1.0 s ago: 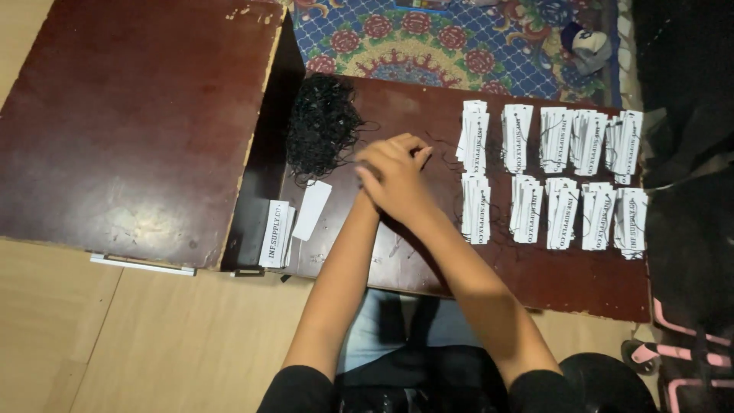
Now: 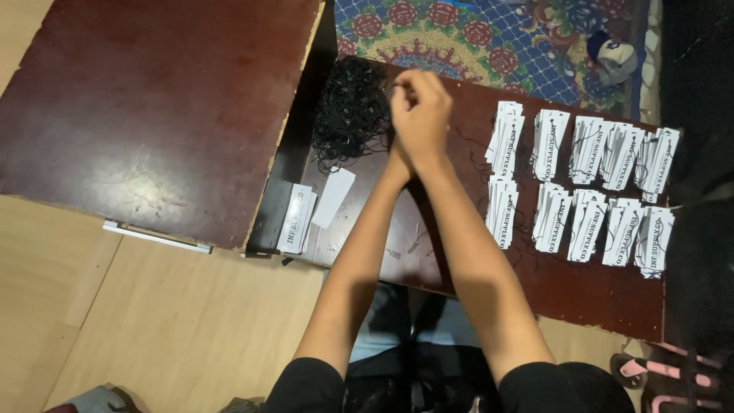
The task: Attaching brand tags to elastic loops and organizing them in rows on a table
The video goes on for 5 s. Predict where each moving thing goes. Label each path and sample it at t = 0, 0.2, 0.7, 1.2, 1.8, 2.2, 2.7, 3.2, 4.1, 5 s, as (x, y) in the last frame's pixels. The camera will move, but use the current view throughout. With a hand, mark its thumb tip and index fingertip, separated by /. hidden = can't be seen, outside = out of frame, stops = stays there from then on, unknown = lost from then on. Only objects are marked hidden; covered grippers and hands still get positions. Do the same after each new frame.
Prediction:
white brand tag: (334, 197) (334, 197) (334, 197) (334, 197) (334, 197) (327, 195) (460, 157) (455, 131) (459, 127) (444, 132)
black elastic loop: (391, 92) (421, 100) (416, 178) (417, 174) (419, 169) (419, 170) (420, 168) (422, 169) (431, 167) (427, 141)
left hand: (440, 129)/(444, 117) (418, 112)/(424, 92) (391, 99)/(409, 102) (435, 121)/(440, 120) (434, 126)/(441, 114) (433, 124)/(438, 113) (436, 120)/(438, 117) (437, 122)/(437, 121) (445, 126)/(448, 122) (420, 112)/(424, 111)
right hand: (403, 89)/(394, 85) (433, 98)/(428, 91) (439, 199)/(441, 201) (364, 184)/(366, 172) (331, 198)/(347, 161) (337, 186)/(338, 177) (457, 117)/(470, 126) (440, 134)/(457, 112) (452, 127)/(453, 124) (458, 143)/(459, 153)

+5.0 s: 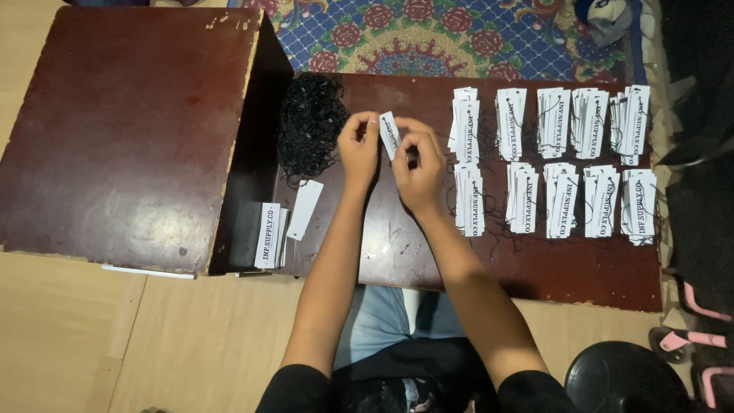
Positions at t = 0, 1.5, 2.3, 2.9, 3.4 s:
white brand tag: (389, 134) (574, 160) (640, 202) (623, 203) (623, 203)
left hand: (374, 116)/(378, 115) (368, 110)/(378, 122) (376, 115)/(384, 130) (412, 141)/(407, 138) (387, 121)/(392, 124)
right hand: (401, 143)/(404, 152) (551, 178)/(563, 172) (635, 216)/(649, 209) (347, 175)/(348, 173) (306, 178)/(296, 174)

